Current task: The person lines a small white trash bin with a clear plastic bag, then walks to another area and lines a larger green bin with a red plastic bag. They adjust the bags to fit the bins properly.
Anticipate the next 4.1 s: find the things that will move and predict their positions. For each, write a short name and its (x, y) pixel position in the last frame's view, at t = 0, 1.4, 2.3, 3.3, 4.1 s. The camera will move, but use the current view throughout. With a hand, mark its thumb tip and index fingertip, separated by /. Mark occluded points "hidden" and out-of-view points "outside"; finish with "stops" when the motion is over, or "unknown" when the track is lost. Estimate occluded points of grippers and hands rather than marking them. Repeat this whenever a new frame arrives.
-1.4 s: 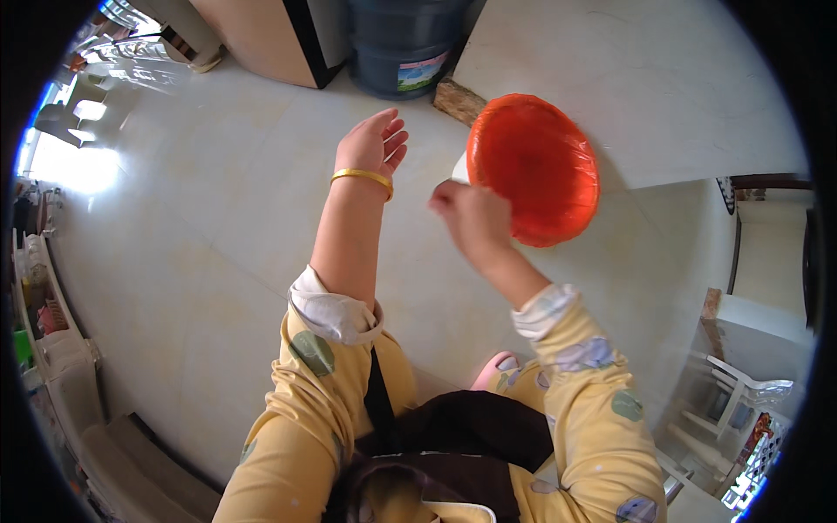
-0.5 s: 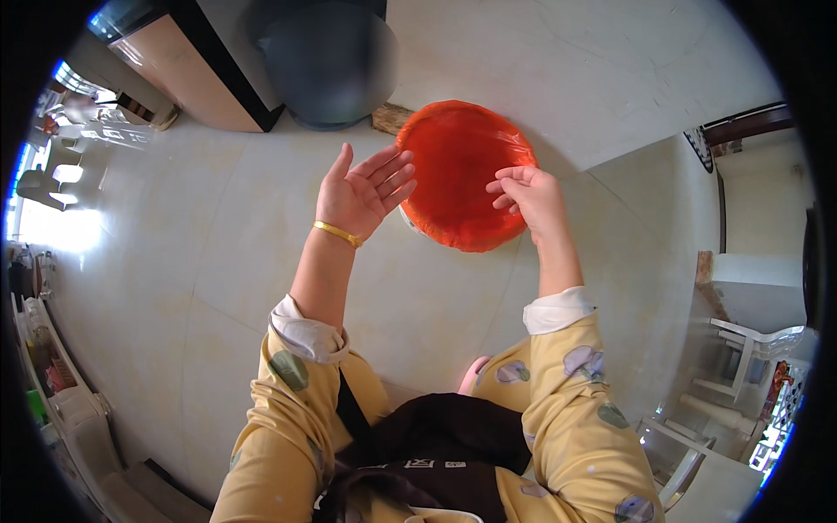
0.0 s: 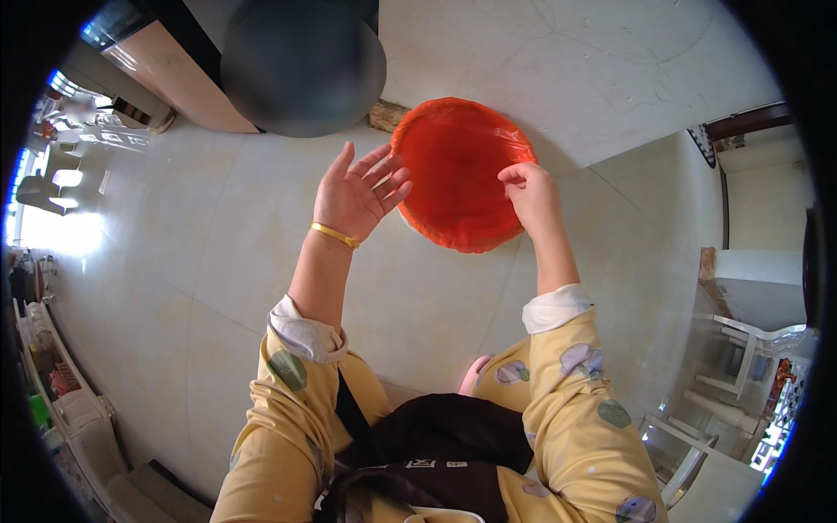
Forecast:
left hand: (352, 147)/(386, 150) (425, 185)/(411, 160) (380, 170)/(352, 146) (366, 347)/(363, 341) unknown
right hand: (499, 181)/(503, 181) (459, 192)/(465, 167) (437, 194)/(454, 148) (468, 326)/(478, 303) unknown

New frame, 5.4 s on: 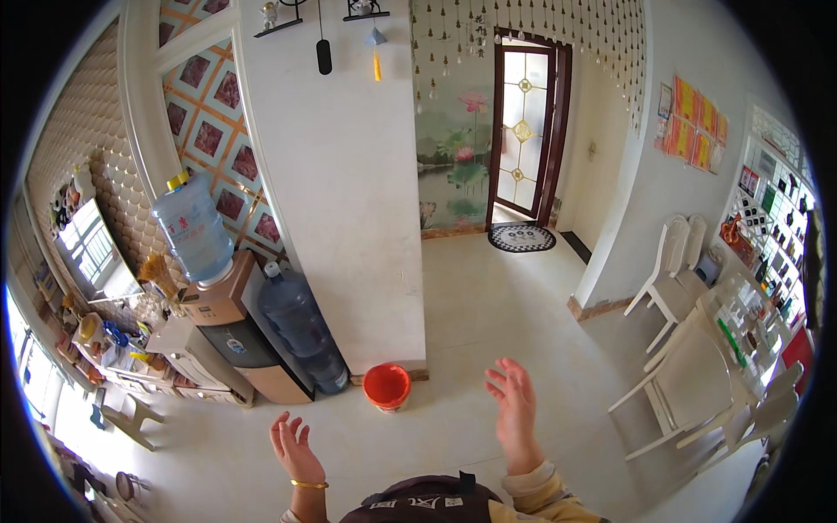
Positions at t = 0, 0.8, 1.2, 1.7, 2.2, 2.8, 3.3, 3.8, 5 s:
left hand: (280, 424)/(284, 416) (459, 391)/(453, 366) (454, 303)/(467, 288) (480, 251)/(492, 251) (492, 221)/(499, 221) (483, 189)/(489, 194) (490, 188)/(501, 192) (501, 203)/(510, 206) (520, 216)/(522, 218)
right hand: (513, 373)/(506, 362) (644, 373)/(632, 365) (640, 330)/(631, 327) (647, 312)/(641, 313) (644, 265)/(637, 265) (605, 233)/(600, 236) (599, 225)/(596, 230) (606, 234)/(604, 238) (655, 275)/(649, 279)

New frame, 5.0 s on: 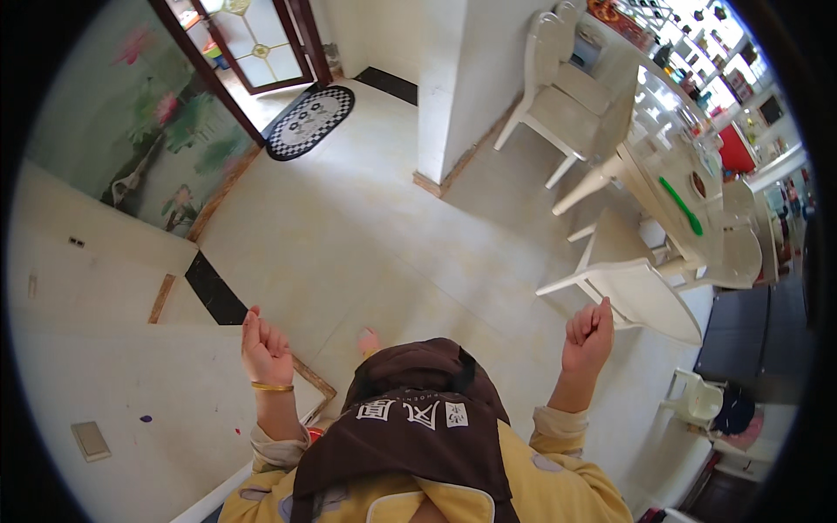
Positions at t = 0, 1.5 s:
left hand: (252, 312)/(258, 306) (634, 254)/(615, 283)
right hand: (611, 302)/(598, 323) (696, 304)/(700, 304)

